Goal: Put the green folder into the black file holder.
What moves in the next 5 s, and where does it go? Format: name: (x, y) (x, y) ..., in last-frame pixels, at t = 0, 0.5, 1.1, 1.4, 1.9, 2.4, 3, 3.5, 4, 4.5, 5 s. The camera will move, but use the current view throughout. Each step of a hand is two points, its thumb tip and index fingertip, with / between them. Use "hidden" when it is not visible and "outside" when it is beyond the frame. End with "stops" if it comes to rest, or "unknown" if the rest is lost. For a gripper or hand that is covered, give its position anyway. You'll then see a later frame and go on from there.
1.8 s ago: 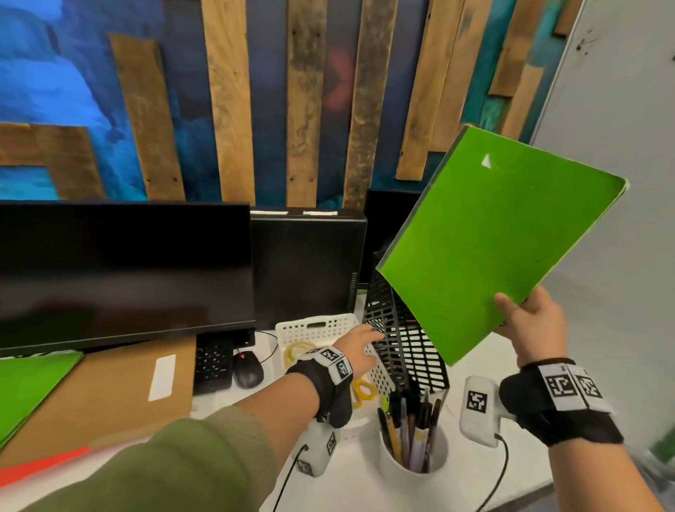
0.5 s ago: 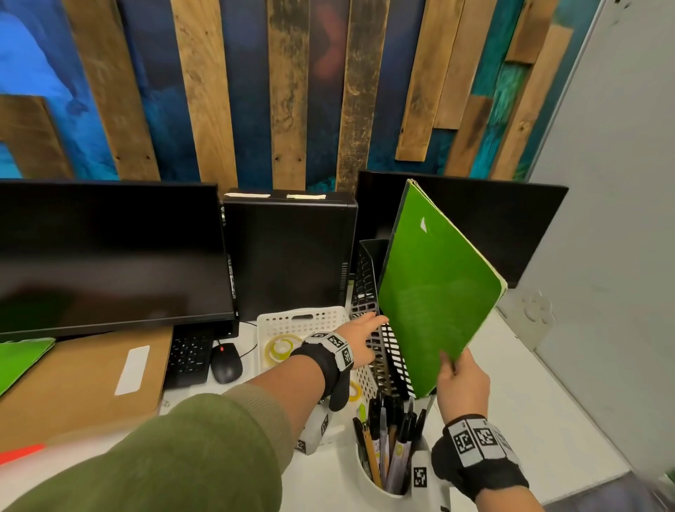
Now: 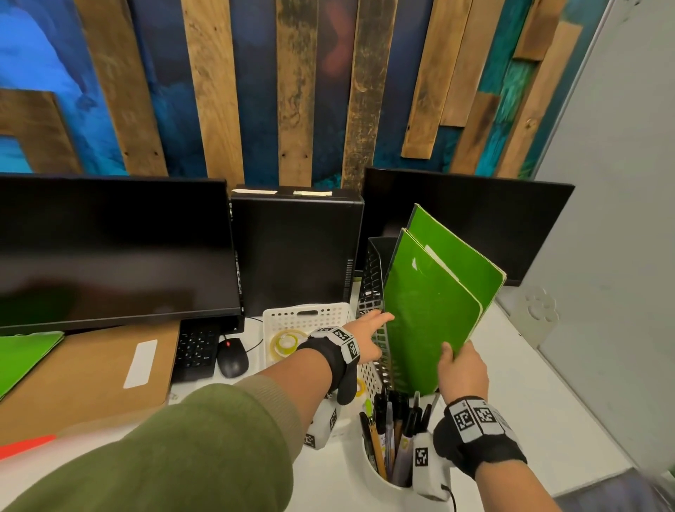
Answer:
green folders with white corner mark: (435, 301) (434, 300) (415, 308) (424, 305) stops
green folders marked B: (23, 357) (23, 357) (23, 357) (23, 357) (23, 357) (23, 357) outside outside outside outside (102, 438)
left hand: (373, 352)/(394, 314) (374, 350)/(386, 313) (368, 353)/(375, 327) (309, 339)/(308, 340) (125, 385)/(121, 375) outside outside outside outside outside outside
right hand: (448, 343)/(452, 352) (462, 313)/(505, 289) (437, 307)/(444, 284) (341, 315)/(335, 318) (181, 370)/(177, 368) (18, 419)/(35, 404) outside outside outside (104, 428)/(120, 427) (190, 433)/(185, 413)

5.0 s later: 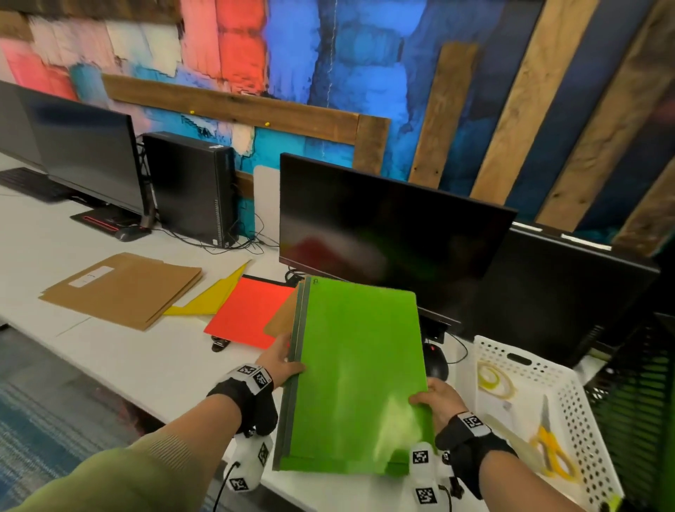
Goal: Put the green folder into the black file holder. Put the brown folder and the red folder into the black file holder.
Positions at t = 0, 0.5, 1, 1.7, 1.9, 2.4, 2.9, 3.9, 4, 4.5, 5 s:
green folders marked B: (356, 372) (394, 364) (424, 358) outside outside outside outside outside stops
left hand: (309, 367)/(292, 333) (340, 366)/(324, 335) (370, 346)/(356, 321) (552, 408)/(553, 375) (589, 423)/(594, 394) (670, 449)/outside (646, 458)/outside (647, 434)/(652, 428) (630, 426)/(634, 421) (476, 389)/(478, 382) (343, 354)/(338, 339)
right hand: (411, 407)/(408, 388) (440, 399)/(443, 374) (476, 408)/(476, 386) outside outside outside outside outside outside (542, 409)/(537, 408) (398, 385)/(405, 381)

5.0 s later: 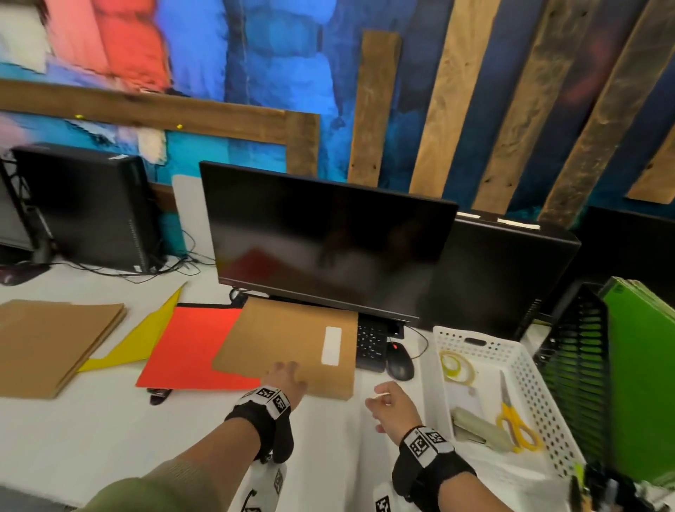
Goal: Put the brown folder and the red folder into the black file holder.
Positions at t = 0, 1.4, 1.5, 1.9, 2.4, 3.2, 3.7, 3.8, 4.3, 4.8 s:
brown and red folders: (285, 345) (264, 349) (265, 352) (280, 366) (304, 399) (336, 342) (348, 344) (359, 347) (487, 359) outside
left hand: (305, 378)/(297, 360) (199, 339)/(188, 325) (206, 339)/(194, 331) (212, 343)/(205, 329) (259, 376)/(253, 368) (281, 341)/(282, 320) (291, 339)/(295, 313) (301, 338)/(305, 307) (412, 357)/(410, 325) (536, 386)/(539, 357)
right hand: (368, 400)/(373, 393) (294, 378)/(298, 384) (288, 380)/(292, 381) (309, 384)/(311, 378) (342, 390)/(335, 391) (366, 359)/(368, 337) (380, 361)/(381, 342) (392, 364)/(394, 346) (543, 381)/(542, 362) outside

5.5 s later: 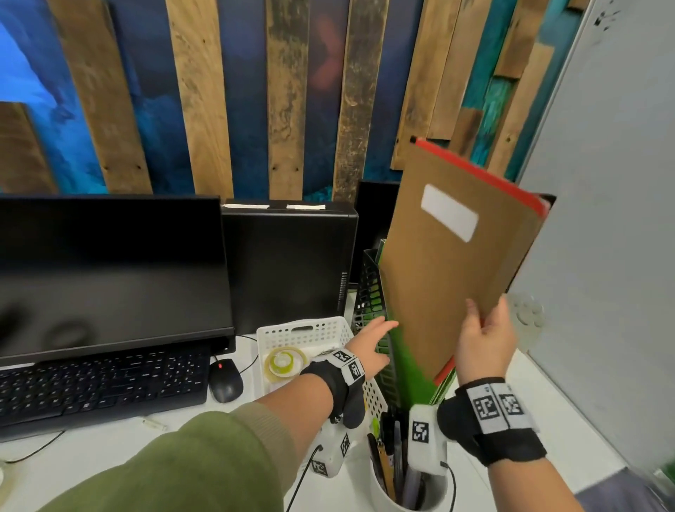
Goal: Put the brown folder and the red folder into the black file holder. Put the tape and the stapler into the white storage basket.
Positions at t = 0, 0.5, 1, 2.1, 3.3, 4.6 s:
brown and red folders: (456, 259) (422, 292) (418, 301) (412, 319) stops
clear tape roll: outside outside outside outside outside (14, 504)
left hand: (381, 357)/(395, 321) (368, 361)/(394, 325) (367, 361)/(394, 323) (377, 358)/(392, 325) (54, 492)/(73, 485) outside
right hand: (473, 297)/(475, 281) (439, 318)/(436, 304) (450, 329)/(445, 327) (417, 360)/(425, 396) (156, 450)/(141, 464) outside/(1, 509)

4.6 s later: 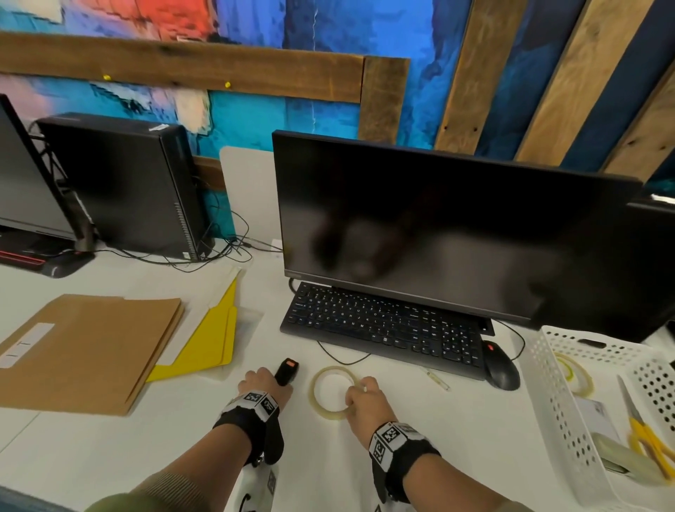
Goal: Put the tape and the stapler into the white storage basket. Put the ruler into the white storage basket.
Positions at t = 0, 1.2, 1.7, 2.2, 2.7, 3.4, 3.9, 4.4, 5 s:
clear tape roll: (334, 392) (562, 382) (610, 376) (573, 372) stops
black stapler: (284, 375) (535, 371) (598, 376) (572, 378) (645, 391) (668, 480) (654, 496) (637, 496) (646, 497)
left hand: (286, 381)/(263, 379) (524, 375)/(501, 374) (566, 383)/(565, 380) (540, 382)/(544, 378) (609, 380)/(631, 382) (598, 445)/(587, 411) (598, 448)/(584, 410) (597, 444)/(588, 410) (419, 389)/(416, 378)
right hand: (352, 406)/(346, 398) (593, 411)/(581, 405) (642, 397)/(629, 390) (597, 381)/(595, 378) (620, 359)/(618, 359) (665, 450)/outside (673, 474)/(671, 478) (638, 470)/(656, 454) (473, 412)/(472, 409)

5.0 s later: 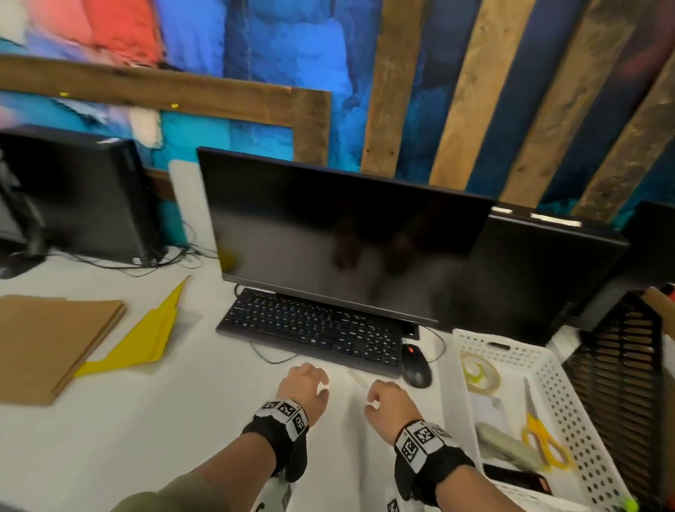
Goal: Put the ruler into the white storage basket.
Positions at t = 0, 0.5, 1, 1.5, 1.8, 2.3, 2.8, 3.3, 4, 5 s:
clear plastic ruler case: (177, 336) (177, 336) (177, 336) (190, 348) (196, 358) (233, 354) (330, 348) (455, 395) (510, 423) (510, 396)
thin white pen: (358, 378) (358, 378) (358, 378) (340, 379) (331, 385) (351, 390) (420, 404) (626, 485) outside outside
left hand: (326, 382)/(328, 373) (201, 369)/(183, 350) (199, 364)/(173, 343) (213, 371)/(201, 346) (213, 392)/(183, 354) (237, 403)/(210, 336) (317, 378)/(309, 364) (447, 423)/(442, 407) (506, 455)/(491, 424) (497, 385)/(489, 372)
right hand: (368, 400)/(368, 398) (326, 404)/(346, 374) (329, 392)/(354, 370) (332, 396)/(343, 384) (343, 402)/(347, 396) (349, 392)/(348, 391) (413, 396)/(407, 407) (640, 470)/(659, 448) outside (536, 440)/(534, 424)

